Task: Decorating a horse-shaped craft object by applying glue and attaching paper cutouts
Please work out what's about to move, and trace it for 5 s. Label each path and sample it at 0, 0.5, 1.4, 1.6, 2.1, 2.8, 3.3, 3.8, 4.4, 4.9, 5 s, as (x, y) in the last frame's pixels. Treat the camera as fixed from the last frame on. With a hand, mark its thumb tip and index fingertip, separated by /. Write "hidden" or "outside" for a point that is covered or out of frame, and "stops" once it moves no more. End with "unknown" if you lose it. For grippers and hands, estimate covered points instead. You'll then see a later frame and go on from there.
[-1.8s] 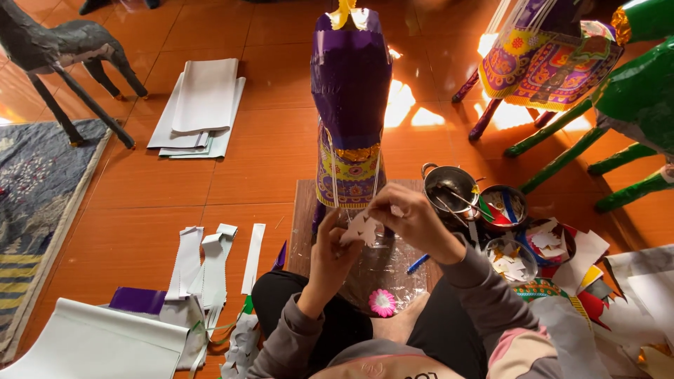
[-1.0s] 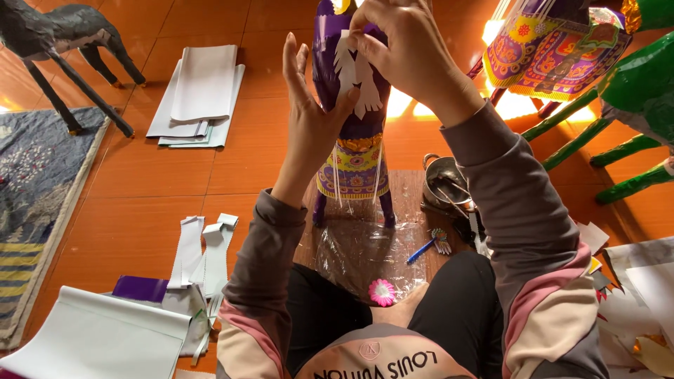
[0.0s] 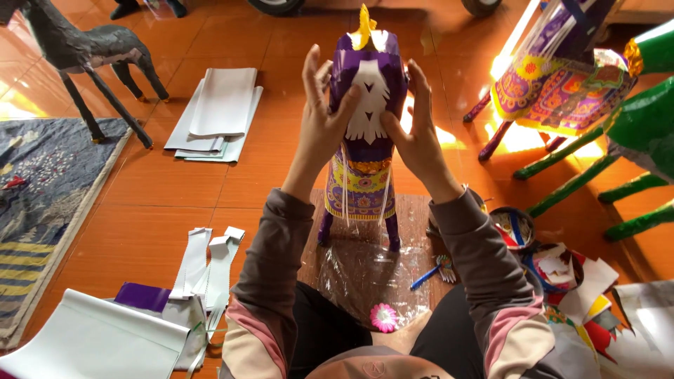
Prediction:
left hand: (357, 91)/(315, 50) (358, 111)/(321, 67) (351, 156)/(352, 123) (350, 176)/(354, 139) (354, 171)/(358, 133) (352, 137)/(357, 94) (351, 167)/(348, 127) (342, 152)/(342, 113) (359, 152)/(359, 113) (363, 126)/(347, 112) (366, 121)/(351, 114)
right hand: (385, 113)/(412, 67) (369, 71)/(400, 15) (392, 145)/(392, 108) (398, 165)/(388, 128) (385, 176)/(382, 130) (389, 140)/(386, 90) (397, 175)/(397, 131) (411, 184)/(411, 144) (406, 192)/(404, 160) (392, 156)/(389, 134) (392, 156)/(389, 134)

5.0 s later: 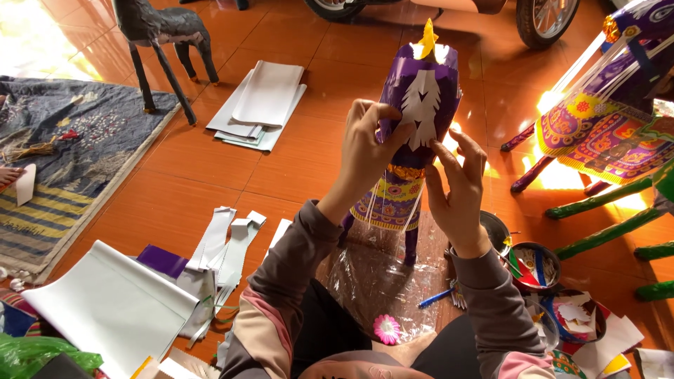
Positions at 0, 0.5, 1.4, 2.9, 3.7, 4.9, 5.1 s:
left hand: (410, 127)/(397, 118) (411, 127)/(400, 125) (418, 117)/(405, 106) (402, 126)/(403, 110) (388, 157)/(398, 132) (395, 179)/(402, 143) (397, 180)/(402, 146)
right hand: (430, 164)/(431, 143) (432, 161)/(433, 143) (411, 153)/(446, 122) (432, 100)/(466, 63) (450, 90)/(469, 55) (417, 176)/(421, 144) (416, 177)/(422, 145)

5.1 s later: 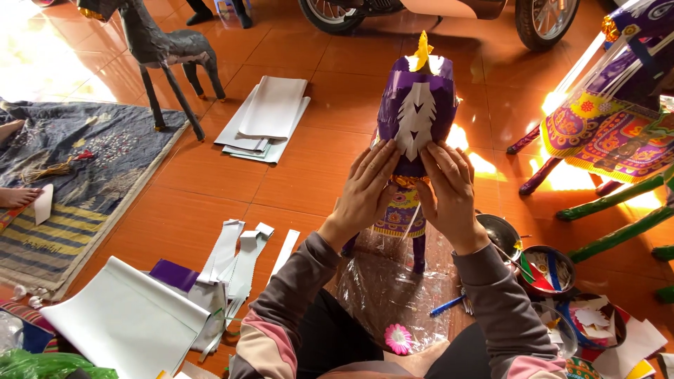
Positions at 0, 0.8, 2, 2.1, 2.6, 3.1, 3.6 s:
left hand: (398, 186)/(402, 152) (393, 181)/(393, 149) (385, 182)/(389, 155) (373, 182)/(374, 157) (314, 256)/(301, 239) (312, 276)/(305, 261) (321, 272)/(315, 262)
right hand: (417, 182)/(421, 150) (409, 185)/(414, 157) (449, 178)/(447, 157) (458, 186)/(458, 165) (473, 274)/(473, 276) (487, 311)/(491, 303) (495, 310)/(493, 319)

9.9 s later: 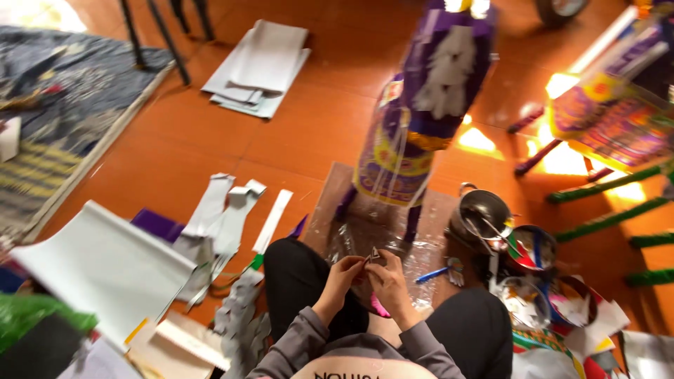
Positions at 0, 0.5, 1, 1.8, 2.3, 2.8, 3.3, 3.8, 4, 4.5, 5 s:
paper eye cutout: (369, 259) (353, 259) (365, 253) (365, 245) (365, 238) (360, 234) (362, 229) (347, 153) (376, 110) (409, 77) (416, 75)
paper eye cutout: (376, 255) (375, 266) (371, 255) (376, 259) (378, 252) (374, 248) (395, 239) (473, 158) (477, 105) (475, 94) (476, 88)
left hand: (363, 263)/(367, 261) (352, 256)/(354, 258) (373, 263)/(368, 253) (369, 254)/(366, 245) (372, 247)/(367, 240) (367, 242)/(362, 236) (372, 239)/(365, 234) (344, 155)/(346, 154) (376, 119)/(373, 107) (408, 82)/(403, 76) (414, 76)/(403, 75)
right hand: (368, 270)/(366, 265) (376, 267)/(379, 251) (377, 270)/(371, 251) (383, 264)/(384, 247) (384, 257)/(382, 257) (386, 257)/(384, 258) (393, 241)/(396, 239) (473, 149)/(471, 156) (476, 108)/(490, 102) (477, 95)/(479, 91) (472, 93)/(484, 85)

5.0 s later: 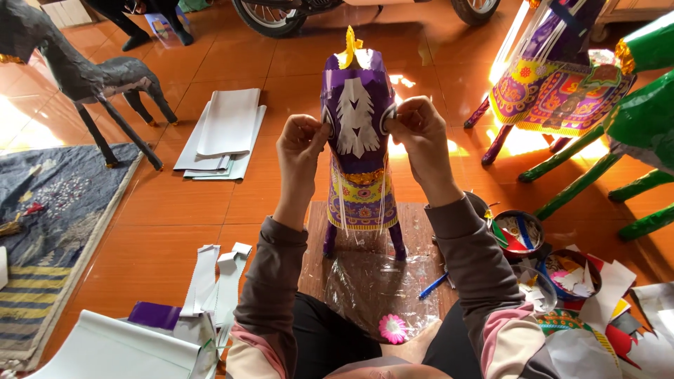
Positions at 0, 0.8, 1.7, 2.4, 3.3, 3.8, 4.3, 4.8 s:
blue pen: (433, 285) (433, 285) (433, 285) (433, 285) (433, 285) (433, 285) (439, 285) (428, 259)
left hand: (329, 123)/(320, 125) (324, 130)/(322, 125) (321, 152)/(332, 123) (311, 157)/(325, 135) (308, 153)/(319, 138) (307, 229)/(316, 213) (311, 295)/(308, 288) (328, 225)/(316, 208)
right hand: (387, 122)/(395, 113) (394, 119)/(394, 112) (378, 122)/(384, 107) (404, 132)/(394, 123) (406, 154)/(383, 138) (422, 208)/(424, 202) (417, 293)/(421, 287) (417, 279)/(417, 273)

